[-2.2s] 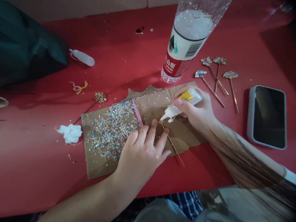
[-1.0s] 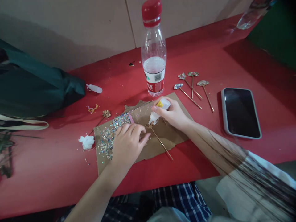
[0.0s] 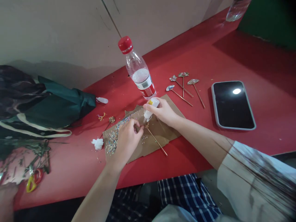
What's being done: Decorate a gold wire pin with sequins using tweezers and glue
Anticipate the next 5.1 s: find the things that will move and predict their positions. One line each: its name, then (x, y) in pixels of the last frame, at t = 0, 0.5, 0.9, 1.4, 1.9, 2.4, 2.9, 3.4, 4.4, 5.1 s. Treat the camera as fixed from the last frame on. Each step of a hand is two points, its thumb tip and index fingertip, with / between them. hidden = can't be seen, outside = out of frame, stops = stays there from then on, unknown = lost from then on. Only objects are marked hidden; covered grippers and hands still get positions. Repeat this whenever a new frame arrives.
white glue bottle with yellow label: (151, 107) (151, 111) (145, 111) (128, 115) (121, 105) (119, 109) stops
crumpled white tissue: (98, 144) (98, 144) (98, 144) (97, 150) (96, 155) (97, 152) (82, 158) (82, 162) (82, 147) (79, 150)
left hand: (141, 127)/(139, 128) (132, 124)/(128, 125) (86, 136)/(84, 136) (93, 149)/(96, 147) (91, 159)/(95, 152) (94, 155)/(97, 155) (69, 159)/(71, 147) (65, 170)/(71, 158) (79, 151)/(77, 146) (69, 161)/(70, 153)
right hand: (144, 106)/(150, 108) (145, 105)/(149, 109) (145, 111)/(148, 108) (126, 121)/(125, 119) (118, 108)/(122, 104) (124, 115)/(123, 101) (149, 134)/(143, 123) (174, 142)/(173, 131) (181, 138)/(180, 128) (182, 138)/(181, 129)

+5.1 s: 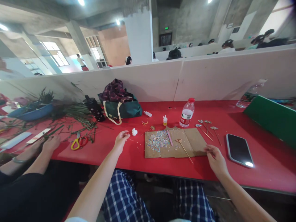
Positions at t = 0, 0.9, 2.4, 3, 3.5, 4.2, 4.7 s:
thin pale thread: hidden hidden hidden (142, 147) hidden hidden (138, 134)
left hand: (129, 134)/(127, 131) (132, 130)/(132, 131) (130, 126)/(128, 124) (138, 138)/(136, 136) (128, 145)/(126, 145) (137, 138)/(139, 130) (127, 140)/(119, 133)
right hand: (207, 152)/(207, 147) (208, 152)/(207, 149) (208, 150)/(208, 148) (143, 138)/(143, 141) (134, 137)/(131, 136) (139, 127)/(131, 128) (175, 136)/(171, 138)

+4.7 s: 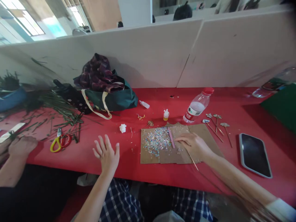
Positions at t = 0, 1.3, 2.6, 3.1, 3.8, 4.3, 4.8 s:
pink tweezers: (172, 138) (198, 126) (189, 132) (189, 132) (189, 132) (190, 132) (192, 128)
gold wire pin with ornate head: (192, 160) (192, 160) (184, 148) stops
left hand: (117, 144)/(105, 136) (183, 168)/(190, 164) (191, 162)/(196, 155) (193, 165)/(196, 156) stops
right hand: (180, 140)/(173, 141) (193, 127)/(194, 127) (183, 132)/(182, 135) (182, 132)/(182, 135) (182, 133)/(182, 135) (182, 133)/(182, 135) (184, 130)/(185, 135)

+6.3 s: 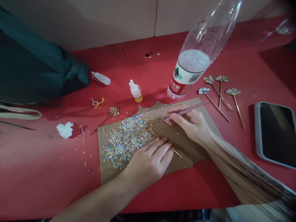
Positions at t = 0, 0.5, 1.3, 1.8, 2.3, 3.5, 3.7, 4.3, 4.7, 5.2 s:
pink tweezers: (184, 112) (182, 115) (181, 114) (183, 117) (179, 123) (184, 120) (184, 121) stops
gold wire pin with ornate head: (160, 138) (153, 140) (168, 153) (170, 154) (170, 154) (167, 149) stops
left hand: (168, 156)/(174, 148) (165, 153)/(169, 148) (176, 172)/(179, 169) (177, 174)/(178, 173) (178, 175)/(178, 174) (174, 168)/(174, 168) stops
right hand: (170, 114)/(166, 114) (165, 121)/(167, 120) (170, 117)/(172, 117) (167, 124)/(168, 125) (165, 129)/(167, 131) (170, 128)/(171, 131) stops

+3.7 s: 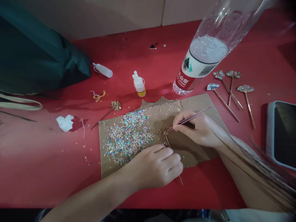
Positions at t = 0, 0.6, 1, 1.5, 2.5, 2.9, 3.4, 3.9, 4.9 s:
pink tweezers: (191, 118) (189, 120) (189, 119) (189, 119) (207, 101) (204, 101) (205, 100) (198, 114) (199, 108)
right hand: (175, 126)/(176, 129) (173, 127)/(175, 131) (174, 127)/(176, 130) (174, 128)/(175, 130) (187, 104)/(189, 107) (186, 104)/(187, 106) (186, 103)/(187, 107) (178, 121)/(179, 124) (178, 113)/(180, 116)

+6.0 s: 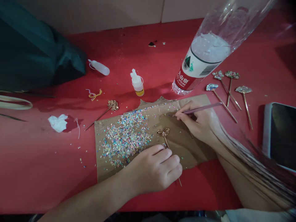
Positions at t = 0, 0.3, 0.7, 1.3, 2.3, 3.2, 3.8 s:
pink tweezers: (197, 109) (197, 109) (199, 107) (192, 120) (191, 122) stops
right hand: (177, 113)/(178, 116) (178, 113)/(178, 115) (179, 112)/(179, 115) (174, 129)/(176, 131) (173, 130)/(174, 133) stops

